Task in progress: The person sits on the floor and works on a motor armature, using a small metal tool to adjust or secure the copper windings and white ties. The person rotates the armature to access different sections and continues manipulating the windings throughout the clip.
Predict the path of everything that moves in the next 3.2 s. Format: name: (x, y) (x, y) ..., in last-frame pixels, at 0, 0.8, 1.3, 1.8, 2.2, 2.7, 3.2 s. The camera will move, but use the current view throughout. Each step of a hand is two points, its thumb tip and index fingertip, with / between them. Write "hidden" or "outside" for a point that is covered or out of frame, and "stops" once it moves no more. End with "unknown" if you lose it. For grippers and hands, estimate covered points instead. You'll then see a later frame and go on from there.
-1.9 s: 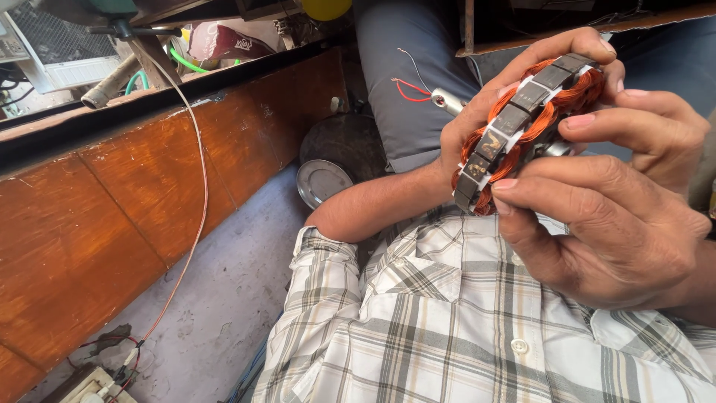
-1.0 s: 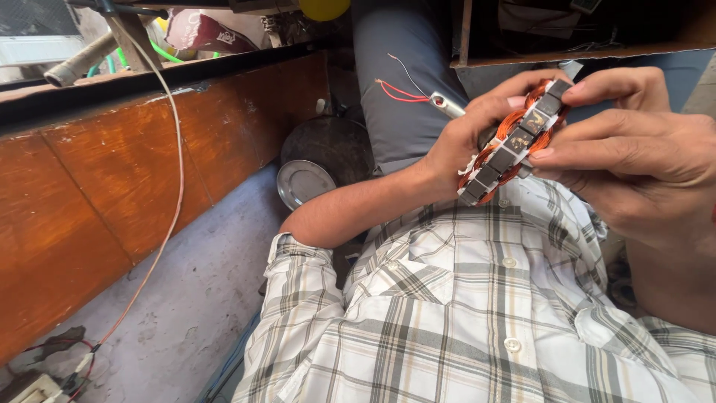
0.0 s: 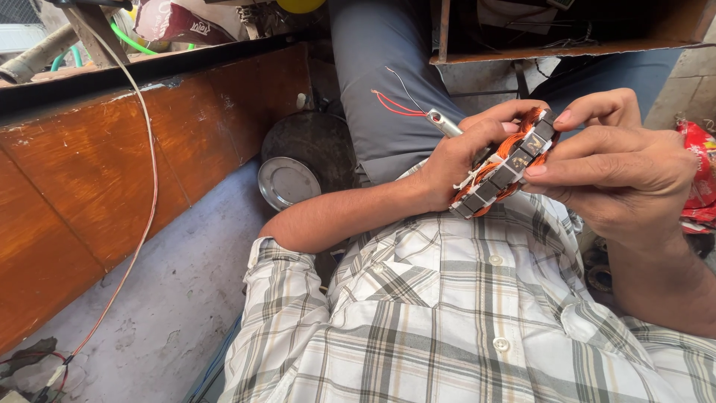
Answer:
copper-wound motor armature: (502, 163) (499, 164) (466, 95) (463, 64) (481, 48) (479, 44) (476, 43)
left hand: (504, 128)/(539, 114) (504, 126)/(538, 113) (455, 80)/(465, 23) (465, 54)/outside (467, 45)/outside (468, 39)/outside (469, 41)/outside
right hand: (530, 192)/(538, 173) (525, 187)/(543, 169) (510, 145)/(527, 122) (491, 108)/(497, 101) (505, 100)/(519, 88) (516, 102)/(527, 96) (492, 103)/(500, 97)

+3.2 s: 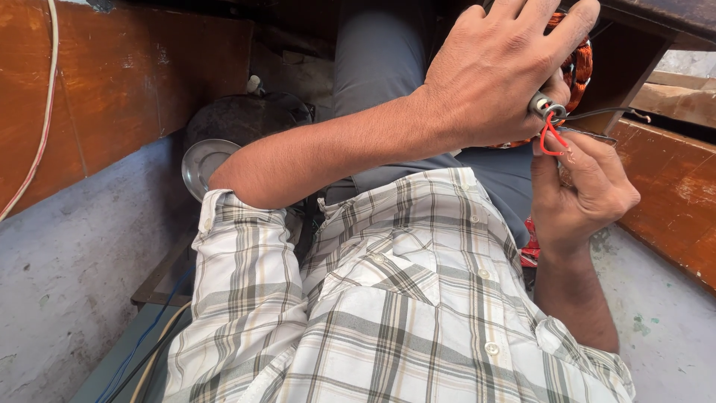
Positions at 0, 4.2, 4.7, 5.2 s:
copper-wound motor armature: (550, 81) (513, 2) (522, 1) outside
right hand: (534, 137)/(547, 134) (539, 29)/(526, 24) (552, 33)/(540, 21) (541, 33)/(544, 10)

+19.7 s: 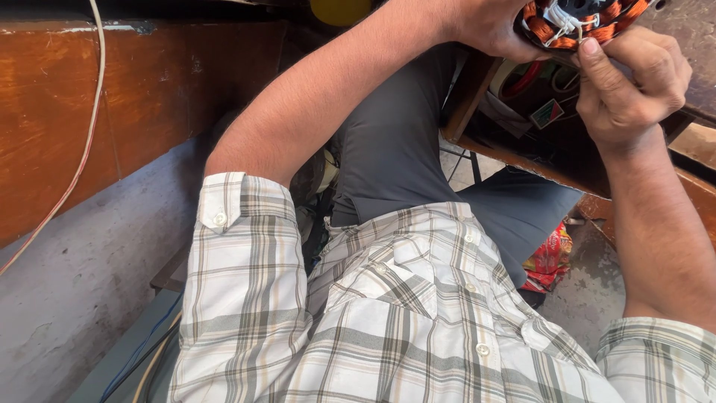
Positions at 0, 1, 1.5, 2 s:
copper-wound motor armature: (580, 17) (564, 33) (573, 13) outside
left hand: (549, 60)/(548, 17) (527, 67)/(537, 30) (540, 47)/(547, 7) (551, 33)/outside
right hand: (588, 52)/(576, 44) (574, 65)/(567, 54) (586, 54)/(578, 38) (600, 24)/(606, 20)

